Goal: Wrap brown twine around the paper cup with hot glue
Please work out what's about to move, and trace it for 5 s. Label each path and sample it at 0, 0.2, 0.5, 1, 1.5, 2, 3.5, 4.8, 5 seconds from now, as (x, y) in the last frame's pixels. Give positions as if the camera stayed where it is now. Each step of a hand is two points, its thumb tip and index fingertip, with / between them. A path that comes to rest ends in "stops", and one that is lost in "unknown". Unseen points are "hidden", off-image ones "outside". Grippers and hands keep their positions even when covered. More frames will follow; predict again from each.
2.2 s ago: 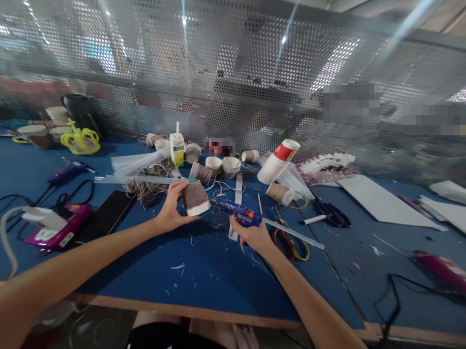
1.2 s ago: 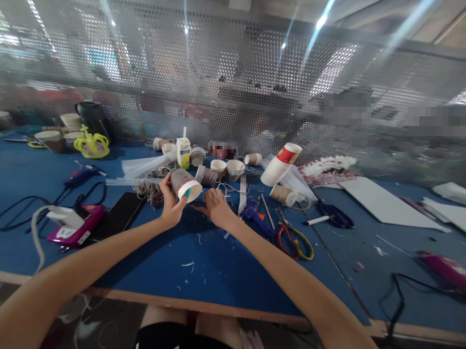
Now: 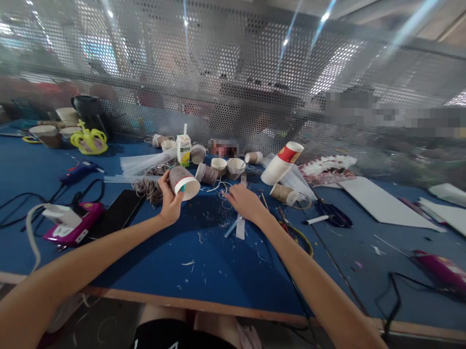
twine-wrapped paper cup: (183, 183) (186, 184) (190, 187) (203, 200) (207, 208) (208, 208) (212, 213) stops
brown twine strand: (216, 193) (216, 193) (216, 193) (231, 198) (260, 200) (256, 199) (229, 202) (234, 204) (235, 203)
left hand: (182, 189)/(170, 170) (184, 192)/(172, 172) (188, 195)/(178, 173) (202, 205)/(198, 184) (206, 221)/(207, 191) (207, 221)/(208, 189) (210, 221)/(203, 198) (209, 220)/(208, 206) (209, 220)/(207, 207)
right hand: (225, 192)/(229, 197) (220, 203)/(225, 202) (220, 212)/(223, 213) (224, 203)/(224, 207) (245, 188)/(241, 195) (239, 191)/(238, 195) (218, 204)/(215, 184) (219, 205)/(215, 186) (223, 204)/(216, 189)

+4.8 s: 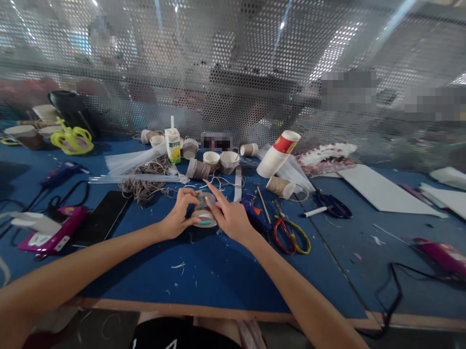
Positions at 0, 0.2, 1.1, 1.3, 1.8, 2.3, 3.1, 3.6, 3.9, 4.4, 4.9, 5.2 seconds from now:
twine-wrapped paper cup: (205, 211) (205, 211) (199, 198) (199, 199) (200, 200) (200, 200) (200, 198) (200, 198) (200, 200) (199, 199) (195, 194) (195, 195)
left hand: (200, 219)/(199, 204) (200, 218)/(199, 204) (198, 218)/(183, 194) (199, 219)/(182, 196) (199, 222)/(182, 199) (200, 222)/(185, 199) (198, 218)/(181, 197) (199, 217)/(180, 194) (199, 218)/(180, 191) (197, 217)/(186, 186) (194, 208)/(178, 180) (193, 210)/(182, 182)
right hand: (210, 202)/(206, 182) (215, 201)/(208, 185) (213, 212)/(210, 189) (209, 215)/(211, 189) (206, 214)/(211, 190) (203, 216)/(211, 190) (204, 215)/(218, 196) (208, 217)/(217, 195) (210, 214)/(218, 196) (215, 210)/(219, 197) (236, 210)/(233, 209) (225, 222)/(218, 219)

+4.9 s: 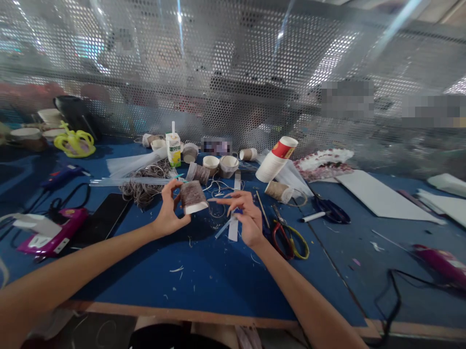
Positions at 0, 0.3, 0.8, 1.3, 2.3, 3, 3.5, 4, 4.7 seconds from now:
twine-wrapped paper cup: (194, 198) (194, 199) (193, 199) (204, 207) (193, 194) (196, 194) (206, 213) (209, 215) (201, 204)
blue hot glue gun: (242, 212) (242, 212) (242, 212) (242, 212) (247, 212) (258, 199) (237, 208) (238, 207) (248, 205)
brown twine strand: (211, 213) (208, 213) (210, 216) (212, 212) (214, 206) (212, 214) (208, 235) (212, 242) (209, 243)
left hand: (192, 212)/(178, 183) (192, 214)/(181, 186) (192, 213)/(183, 180) (198, 224)/(196, 190) (194, 207)/(181, 183) (197, 210)/(185, 177) (204, 239)/(200, 197) (199, 236)/(204, 193) (198, 217)/(195, 191)
right hand: (234, 214)/(232, 213) (223, 225)/(217, 223) (235, 204)/(234, 204) (205, 229)/(219, 183) (247, 223)/(253, 206) (258, 199)/(250, 203) (216, 225)/(227, 210) (219, 222)/(227, 211) (229, 215)/(234, 212)

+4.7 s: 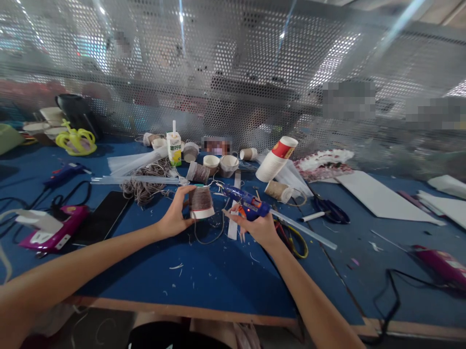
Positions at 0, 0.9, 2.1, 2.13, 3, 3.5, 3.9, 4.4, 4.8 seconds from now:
twine-wrapped paper cup: (202, 203) (197, 197) (197, 199) (197, 199) (197, 197) stops
blue hot glue gun: (248, 203) (226, 222) (221, 225) (221, 225) (226, 223) (229, 223) (232, 222) (235, 221) (237, 221)
left hand: (198, 216)/(196, 189) (196, 210)/(192, 184) (193, 208)/(194, 185) (193, 208)/(194, 185) (194, 207)/(192, 184) (194, 206)/(187, 183) (196, 207)/(186, 182) (197, 208)/(185, 183) (199, 208)/(183, 183)
right hand: (229, 214)/(234, 210) (221, 225)/(231, 231) (222, 230)/(231, 231) (222, 230)/(231, 231) (226, 228)/(234, 230) (227, 227)/(235, 229) (231, 227)/(238, 229) (233, 224)/(240, 229) (234, 224)/(243, 229)

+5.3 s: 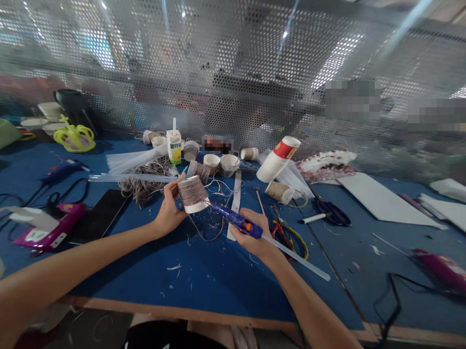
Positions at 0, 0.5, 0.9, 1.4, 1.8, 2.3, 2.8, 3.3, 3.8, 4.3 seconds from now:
twine-wrapped paper cup: (193, 195) (193, 194) (193, 195) (193, 197) (191, 200) (191, 200) (192, 201) (193, 201) (195, 203) (200, 212)
blue hot glue gun: (239, 222) (241, 220) (242, 218) (247, 206) (244, 211) (251, 213) stops
brown twine strand: (208, 240) (207, 240) (207, 240) (207, 240) (205, 239) (204, 236) (210, 230) (209, 228) (216, 224) (216, 227)
left hand: (198, 208)/(182, 184) (198, 209)/(181, 185) (198, 210)/(180, 185) (194, 208)/(189, 181) (190, 209)/(190, 179) (195, 207)/(189, 181) (195, 209)/(191, 182) (196, 211)/(191, 182) (194, 214)/(189, 184) (198, 228)/(194, 193)
right hand: (235, 224)/(246, 230) (238, 222)/(248, 228) (239, 220)/(249, 226) (238, 215)/(254, 206) (240, 210)/(241, 196) (220, 238)/(212, 235) (234, 219)/(235, 211) (222, 234)/(220, 224) (232, 219)/(233, 213) (205, 244)/(220, 192)

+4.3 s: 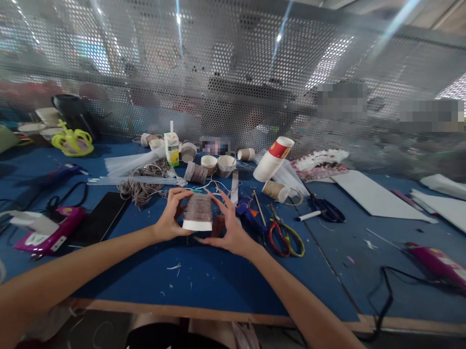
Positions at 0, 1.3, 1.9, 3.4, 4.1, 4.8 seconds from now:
twine-wrapped paper cup: (198, 212) (200, 203) (200, 202) (197, 203) (201, 204) (205, 215)
left hand: (197, 228)/(192, 194) (192, 214)/(194, 187) (191, 214)/(193, 187) (192, 215)/(194, 186) (196, 219)/(191, 189) (200, 226)/(203, 195)
right hand: (204, 243)/(218, 191) (210, 237)/(208, 237) (231, 211)/(229, 225) (208, 236)/(209, 238) (230, 217)/(239, 200) (210, 229)/(220, 195)

